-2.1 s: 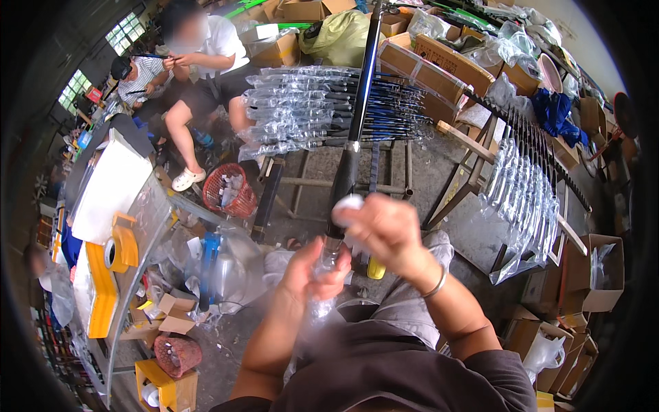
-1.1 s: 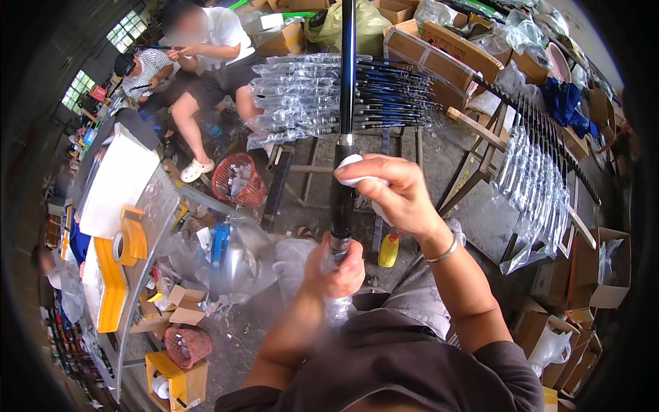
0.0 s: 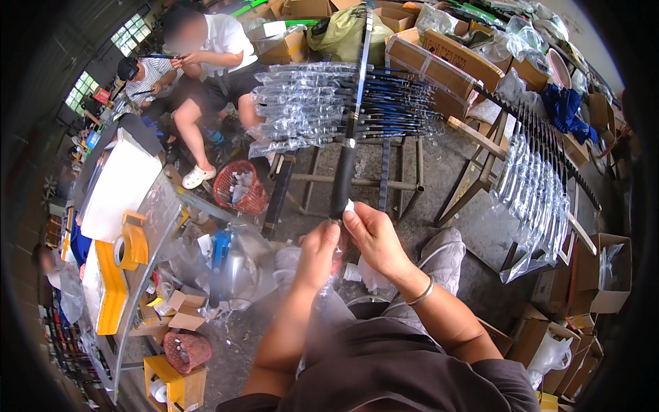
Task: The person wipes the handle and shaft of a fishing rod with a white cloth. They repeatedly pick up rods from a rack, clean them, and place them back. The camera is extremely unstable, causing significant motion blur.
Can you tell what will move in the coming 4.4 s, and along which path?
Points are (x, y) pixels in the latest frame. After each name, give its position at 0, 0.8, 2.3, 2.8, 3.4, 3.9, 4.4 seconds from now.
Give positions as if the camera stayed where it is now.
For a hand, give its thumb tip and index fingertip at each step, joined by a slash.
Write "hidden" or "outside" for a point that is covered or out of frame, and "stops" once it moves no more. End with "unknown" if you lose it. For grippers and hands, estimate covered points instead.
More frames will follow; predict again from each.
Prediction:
black and blue fishing rod: (349, 146) (346, 150) (290, 150) (290, 154) (326, 153) (335, 160) (339, 164)
white cloth: (349, 208) (388, 229) (401, 237) (389, 244) (369, 220) (375, 189) (363, 206)
left hand: (335, 227)/(344, 240) (339, 227)/(334, 233) (314, 208)/(312, 217) (317, 210)/(315, 218) (344, 223)/(338, 227) (349, 230)/(345, 235) (341, 238)/(350, 246)
right hand: (345, 212)/(344, 226) (394, 191)/(370, 190) (408, 215)/(400, 213) (392, 222)/(387, 227) (365, 206)/(366, 208) (368, 166)/(369, 173) (355, 190)/(350, 186)

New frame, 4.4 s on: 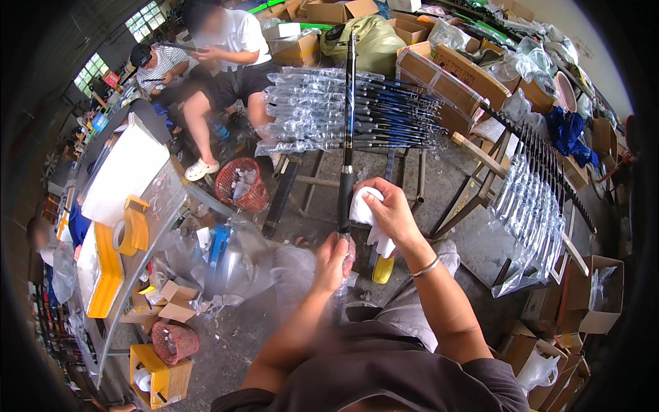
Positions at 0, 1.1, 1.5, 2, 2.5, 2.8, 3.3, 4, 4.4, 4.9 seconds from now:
black and blue fishing rod: (347, 168) (365, 173) (369, 173) (372, 177) (364, 180) (365, 181) (365, 184) (368, 185) stops
white cloth: (367, 210) (372, 211) (368, 204) (381, 208) (391, 208) (396, 213) (405, 228) (389, 219) (389, 216) (385, 225)
left hand: (343, 239)/(351, 248) (352, 248)/(359, 257) (358, 251)/(357, 255) (357, 253)/(359, 259) (346, 248)/(356, 256) (347, 249)/(356, 256) (348, 251)/(355, 259) (350, 253)/(358, 260) (353, 257)/(362, 264) (347, 255)/(360, 263)
right hand: (360, 194)/(356, 190) (364, 196)/(362, 185) (365, 185)/(371, 185) (376, 190)/(377, 186) (388, 191)/(386, 192) (396, 189)/(389, 191) (403, 205)/(396, 205) (375, 202)/(374, 183) (374, 201)/(376, 191) (377, 205)/(370, 195)

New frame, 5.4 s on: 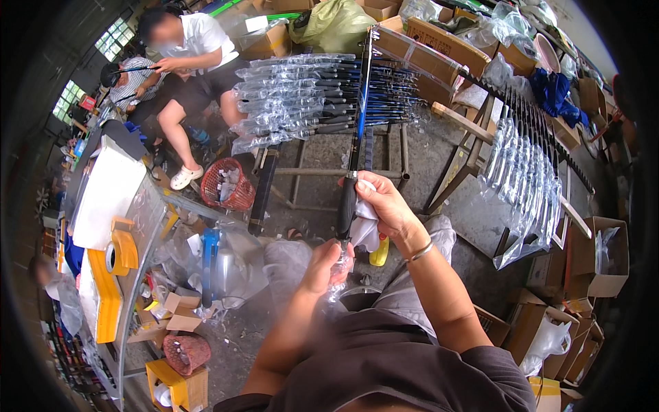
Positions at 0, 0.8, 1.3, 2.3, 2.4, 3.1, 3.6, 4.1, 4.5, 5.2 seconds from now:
black and blue fishing rod: (351, 172) (350, 173) (348, 173) (344, 171) (345, 171) (350, 172) (311, 157) (287, 152) (289, 155) (314, 159)
white cloth: (364, 216) (367, 194) (362, 194) (362, 196) (362, 196) (364, 199) (365, 203) (366, 225) (368, 223) (335, 178)
left hand: (334, 245)/(350, 254) (336, 246)/(348, 253) (333, 247)/(345, 254) (335, 244)/(342, 249) (341, 244)/(342, 247) (349, 251)/(340, 241) (323, 238)/(313, 231) (306, 214)/(310, 211) (310, 214)/(313, 211) (329, 229)/(327, 222)
right hand: (359, 183)/(344, 181) (350, 189)/(362, 183) (349, 193)/(356, 186) (351, 187)/(350, 183) (352, 187)/(351, 183) (354, 188)/(354, 182) (366, 197)/(363, 188) (364, 211)/(363, 208) (364, 206)/(366, 199) (321, 169)/(328, 166)

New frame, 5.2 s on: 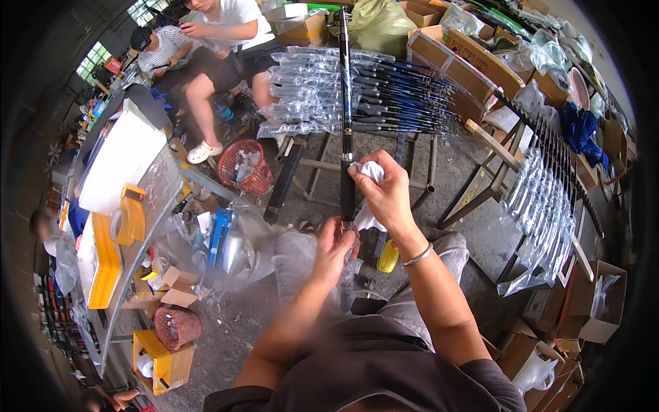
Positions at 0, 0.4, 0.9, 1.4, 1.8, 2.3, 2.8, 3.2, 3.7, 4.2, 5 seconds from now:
black and blue fishing rod: (347, 157) (351, 160) (358, 165) (362, 168) (360, 171) (359, 171) (364, 172) (368, 173) (377, 175) (380, 174) (359, 167)
white cloth: (368, 180) (374, 216) (378, 222) (379, 224) (381, 222) (393, 186) (385, 188) (389, 192) (397, 191) (396, 191) (408, 246)
left hand: (352, 231)/(350, 223) (353, 235)/(350, 225) (359, 241)/(355, 231) (361, 244)/(356, 235) (359, 248)/(358, 239) (356, 247)/(357, 239) (362, 247)/(361, 241) (365, 249)/(363, 243) (372, 250)/(370, 244) (373, 249)/(371, 244) (356, 238)/(358, 236)
right hand: (355, 169)/(363, 167) (358, 172)/(360, 170) (362, 178)/(365, 173) (370, 180)/(377, 181) (380, 174)/(372, 179) (372, 189)/(373, 176) (388, 189)/(384, 177) (390, 193)/(386, 180) (397, 189)/(395, 180) (394, 191)/(394, 181) (403, 238)/(408, 226)

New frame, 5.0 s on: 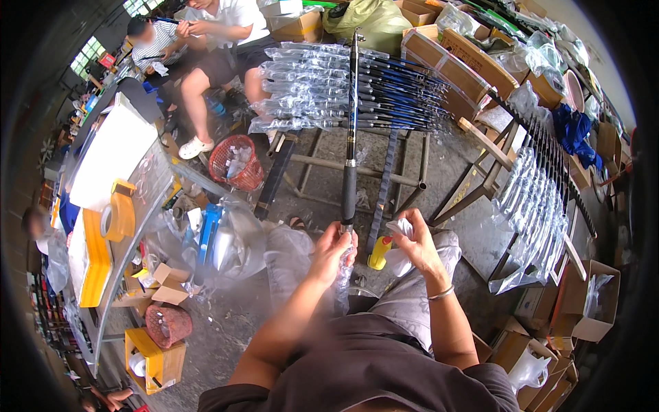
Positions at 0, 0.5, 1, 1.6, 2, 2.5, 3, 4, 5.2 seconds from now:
black and blue fishing rod: (351, 163) (270, 164) (291, 167) (297, 175) (296, 178) (305, 179) (313, 178) (318, 179) (325, 181)
white cloth: (399, 242) (431, 240) hidden hidden hidden hidden hidden hidden hidden
left hand: (347, 234)/(350, 232) (287, 218)/(300, 216) (303, 220)/(311, 226) (308, 222)/(314, 224) (308, 224)/(313, 226) (314, 224)/(320, 226) (320, 224)/(326, 227) (324, 224)/(328, 228) (330, 224)/(334, 228)
right hand: (395, 235)/(400, 223) (433, 223)/(435, 222) (402, 254)/(403, 255) (396, 248)/(399, 245) (392, 242)/(395, 244) (392, 245)/(395, 245) (392, 243)/(398, 241) (388, 252)/(391, 245) (389, 255)/(392, 246)

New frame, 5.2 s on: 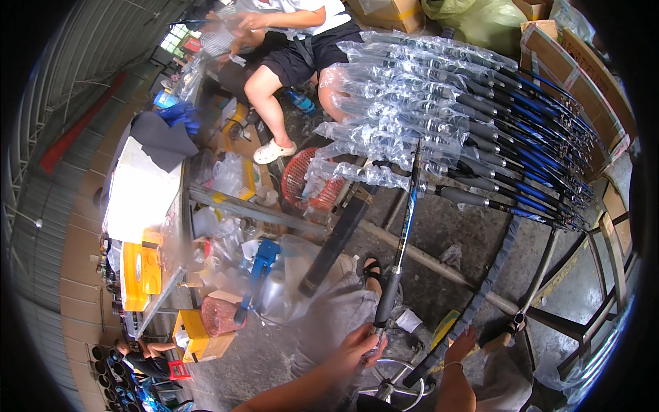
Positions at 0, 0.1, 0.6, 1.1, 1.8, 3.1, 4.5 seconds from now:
black and blue fishing rod: (396, 269) (398, 269) (395, 268) (391, 272) (354, 352) (373, 361) outside
white cloth: hidden hidden hidden hidden (454, 387) outside outside
yellow bottle with red cap: (445, 330) (445, 329) (444, 331) (439, 346) stops
left hand: (377, 338)/(384, 337) (378, 338)/(385, 339) (376, 338)/(383, 338) (369, 352)/(378, 349) (334, 407)/(342, 400) outside/(345, 403) outside
right hand: (457, 333)/(464, 324) (460, 332)/(467, 324) (459, 331)/(465, 323) (484, 328)/(484, 324) (477, 382)/(483, 368) outside outside

